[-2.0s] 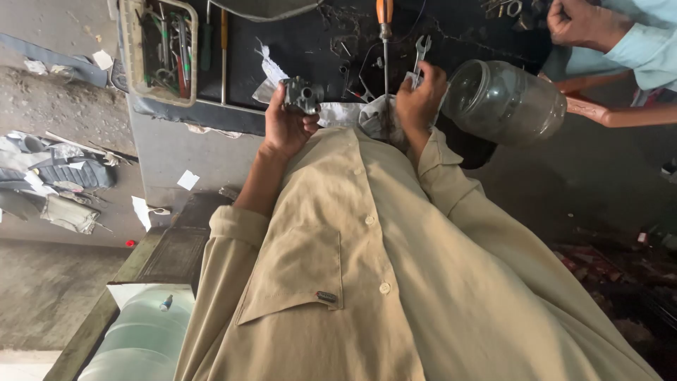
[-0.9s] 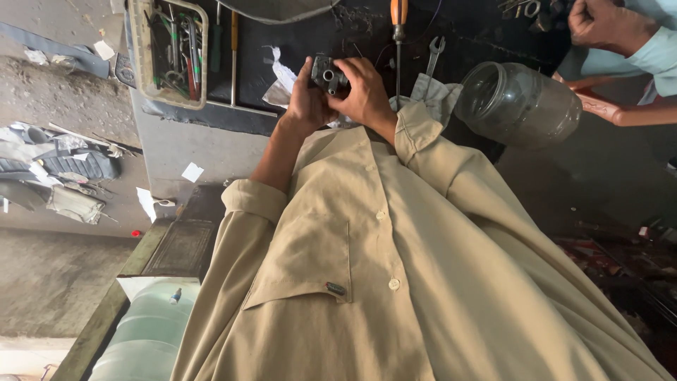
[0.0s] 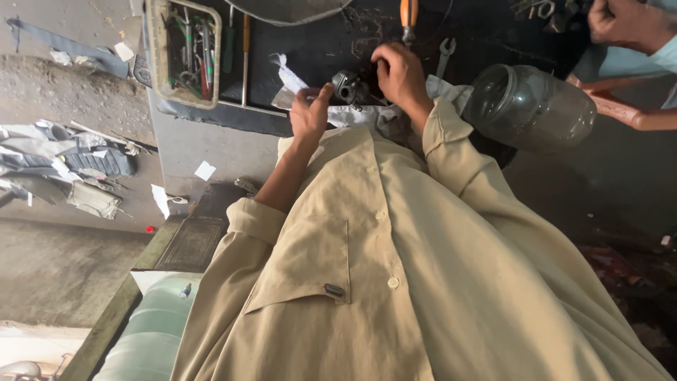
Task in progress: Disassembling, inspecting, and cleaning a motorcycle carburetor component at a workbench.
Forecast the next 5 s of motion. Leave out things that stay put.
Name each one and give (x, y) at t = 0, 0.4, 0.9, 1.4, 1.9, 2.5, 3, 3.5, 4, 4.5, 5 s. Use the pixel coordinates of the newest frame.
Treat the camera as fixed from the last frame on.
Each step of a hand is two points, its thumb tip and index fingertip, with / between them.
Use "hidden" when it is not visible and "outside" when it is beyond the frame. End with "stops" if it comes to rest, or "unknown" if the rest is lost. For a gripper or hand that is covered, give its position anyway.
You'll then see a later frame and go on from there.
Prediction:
cylindrical metal throttle slide: hidden hidden (391, 138) (415, 235) (472, 251) (487, 252) (494, 234) (498, 236) (507, 234) (517, 244) (524, 256)
thin metal jet needle: hidden hidden hidden (476, 259) (499, 295) (488, 288) (509, 257) (518, 252) (530, 243) (538, 234) (535, 250)
left hand: (329, 85)/(317, 92) (336, 83)/(322, 80) (378, 138)/(388, 123) (408, 236)/(419, 226) (458, 248)/(482, 237) (472, 248)/(495, 240) (474, 233)/(494, 222) (481, 235)/(498, 224) (488, 236)/(502, 223) (498, 249)/(508, 234) (518, 263)/(521, 257)
right hand: (379, 60)/(376, 56) (365, 77)/(366, 65) (391, 149)/(392, 125) (476, 250)/(501, 259) (507, 293)/(541, 309) (493, 282)/(507, 303) (510, 252)/(523, 265) (516, 259)/(534, 258) (529, 251)/(544, 248) (540, 244)/(551, 235) (541, 212)/(540, 212)

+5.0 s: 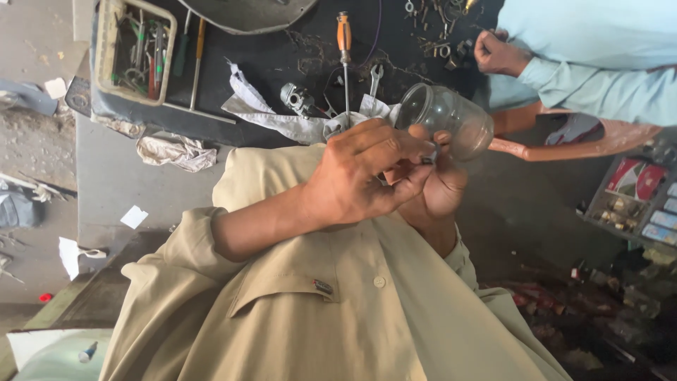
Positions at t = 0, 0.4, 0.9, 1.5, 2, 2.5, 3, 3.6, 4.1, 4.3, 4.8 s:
cylindrical metal throttle slide: (427, 158) (437, 154) (415, 170) (414, 172) (413, 168) (410, 166) (427, 174) (435, 178) (414, 180) (408, 179) (408, 195)
thin metal jet needle: (440, 164) (438, 172) (435, 184) (426, 182) (427, 176) (428, 170) hidden hidden (430, 189) (422, 189) (411, 189)
left hand: (425, 171)/(424, 153) (432, 170)/(432, 150) (405, 177)/(417, 156) (405, 177)/(416, 158) (402, 174)/(411, 153) (403, 174)/(410, 155) (424, 185)/(419, 171) (443, 194)/(435, 177) (405, 187)/(418, 169) (397, 185)/(413, 168) (391, 196)/(411, 185)
right hand: (447, 151)/(444, 146) (460, 141)/(453, 134) (434, 184)/(451, 183) (420, 178)/(436, 179) (411, 196)/(437, 184) (422, 176)/(440, 170) (437, 175)/(443, 163) (438, 174)/(433, 165) (432, 189)/(442, 181) (425, 189)/(437, 183) (418, 205)/(426, 204)

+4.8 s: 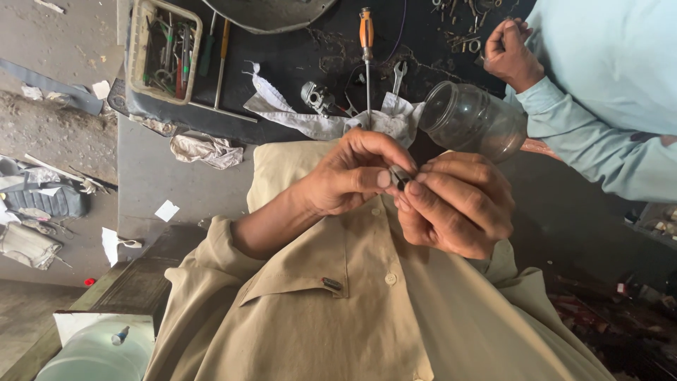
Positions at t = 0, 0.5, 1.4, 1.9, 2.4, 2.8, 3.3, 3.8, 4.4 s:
long orange-handled screwdriver: (367, 62) (367, 62) (367, 62) (367, 62) (350, 66) (434, 72) (490, 226) (439, 217) (447, 218)
cylindrical metal throttle slide: (400, 177) (404, 173) (377, 146) (349, 144) (333, 122) (340, 114) (336, 107) (336, 113) (336, 116)
thin metal jet needle: (402, 169) (392, 169) (364, 142) hidden hidden hidden hidden hidden hidden
left hand: (385, 178)/(406, 169) (393, 179)/(409, 165) (371, 154)/(380, 139) (340, 151)/(348, 135) (319, 116)/(339, 124) (327, 106)/(342, 117) (321, 94)/(333, 111) (325, 100)/(333, 112) (326, 105)/(334, 110)
right hand: (408, 185)/(413, 182) (410, 181)/(421, 171) (414, 135)/(421, 115) (369, 121)/(377, 117) (368, 104)/(372, 107) (440, 123)/(434, 124) (452, 176)/(453, 160) (405, 167)/(404, 159) (401, 168)/(402, 162)

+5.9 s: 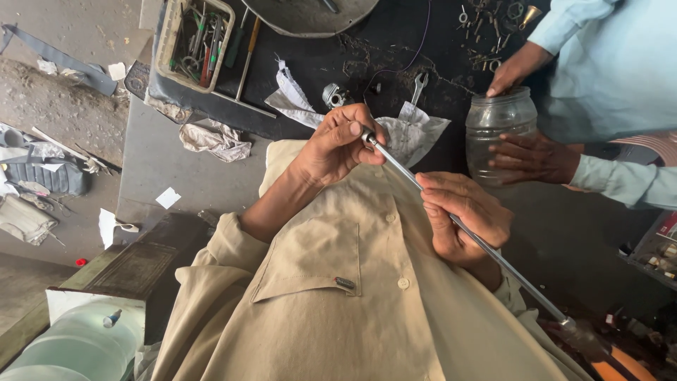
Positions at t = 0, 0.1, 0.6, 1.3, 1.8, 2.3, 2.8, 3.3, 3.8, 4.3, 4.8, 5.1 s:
grey metal carburetor body: (335, 96) (335, 96) (335, 96) (335, 96) (335, 96) (335, 96) (335, 96) (335, 96) (334, 100) (374, 117) stops
long orange-handled screwdriver: (515, 273) (515, 273) (565, 251) (425, 88) (419, 89) stops
cylindrical metal throttle slide: (367, 135) (367, 135) (378, 121) (383, 137) (402, 141) (407, 136) (408, 133) (466, 125) (420, 148) (416, 149) (389, 139) (389, 136)
thin metal jet needle: hidden hidden hidden hidden hidden (395, 135) (423, 126) (447, 118) (405, 141) (398, 141) hidden hidden
left hand: (356, 122)/(363, 130) (357, 123)/(364, 131) (364, 115)/(374, 116) (372, 145)/(377, 132) (386, 142)/(389, 132) (391, 137)/(391, 135) (390, 134)/(389, 131) (331, 120)/(327, 80) (339, 116)/(338, 88) (365, 146)/(378, 86) (373, 152)/(386, 90) (373, 151)/(385, 88)
right hand: (427, 193)/(429, 187) (427, 192)/(430, 187) (507, 193)/(495, 193) (416, 124)/(421, 138) (393, 148)/(401, 127) (401, 145)/(408, 128) (402, 139)/(408, 125) (458, 133)/(465, 118) (415, 152)/(424, 138) (415, 152)/(436, 144) (392, 148)/(428, 126) (391, 146)/(429, 122)

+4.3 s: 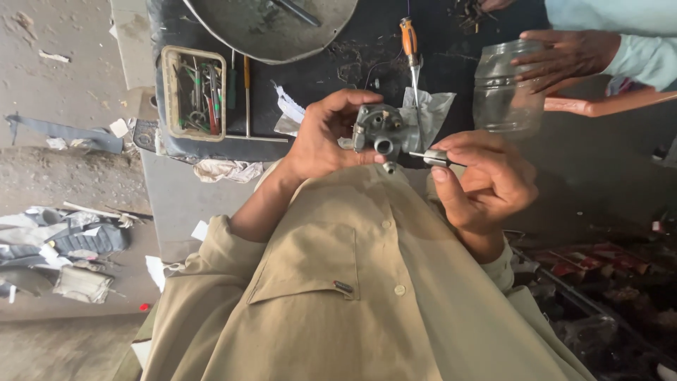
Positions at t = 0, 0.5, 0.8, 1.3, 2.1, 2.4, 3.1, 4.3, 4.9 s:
grey metal carburetor body: (383, 131) (382, 138) (379, 137) (384, 142) (388, 163) (386, 164) (392, 165) (385, 151) (378, 146)
cylindrical metal throttle slide: (437, 158) (411, 160) (410, 157) (409, 165) (474, 209) (440, 199) (485, 193) (417, 174) (411, 169)
thin metal jet needle: (417, 155) hidden hidden hidden (445, 208) (423, 188) (458, 182) hidden hidden
left hand: (381, 160)/(378, 99) (393, 167)/(388, 103) (393, 167)/(387, 102) (397, 170)/(390, 105) (398, 191)/(397, 119) (397, 191)/(395, 119) (404, 195)/(399, 122) (401, 182)/(384, 114) (399, 174)/(380, 111)
right hand: (436, 161)/(456, 149) (415, 166)/(448, 141) (412, 163)/(448, 137) (412, 168)/(447, 143) (468, 214)/(486, 207) (444, 207)/(463, 200) (482, 202)/(519, 183) (402, 185)/(428, 169) (401, 178)/(418, 154)

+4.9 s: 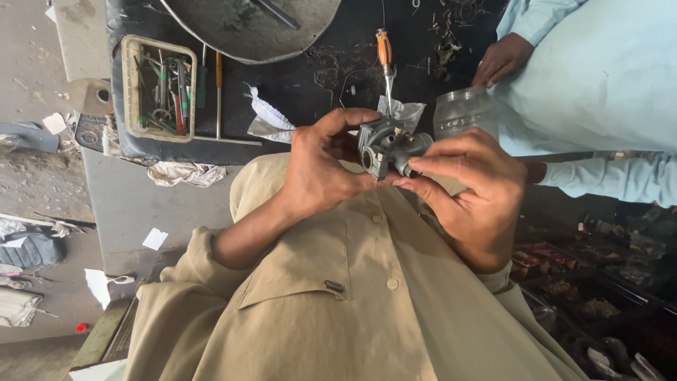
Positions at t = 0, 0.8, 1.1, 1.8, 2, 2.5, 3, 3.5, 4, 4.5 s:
grey metal carburetor body: (390, 147) (390, 147) (390, 148) (387, 140) (389, 141) (359, 129) (310, 121) (326, 120) (365, 124) (386, 141)
round metal carburetor cap: (351, 90) (351, 90) (351, 90) (351, 90) (351, 90) (351, 90) (351, 90) (367, 94) (431, 123) (423, 149)
left hand: (395, 177)/(377, 115) (393, 174)/(375, 113) (395, 175)/(369, 121) (383, 165)/(362, 115) (396, 166)/(371, 110) (367, 151)/(344, 105) (318, 136)/(296, 103) (335, 136)/(313, 101) (370, 140)/(350, 104) (401, 160)/(372, 117)
right hand: (399, 180)/(418, 158) (410, 174)/(419, 166) (408, 181)/(427, 170) (408, 168)/(423, 161) (413, 168)/(426, 155) (382, 159)/(384, 138) (392, 103)/(393, 96) (356, 97)/(361, 87) (439, 128)/(421, 119) (421, 155)/(424, 138)

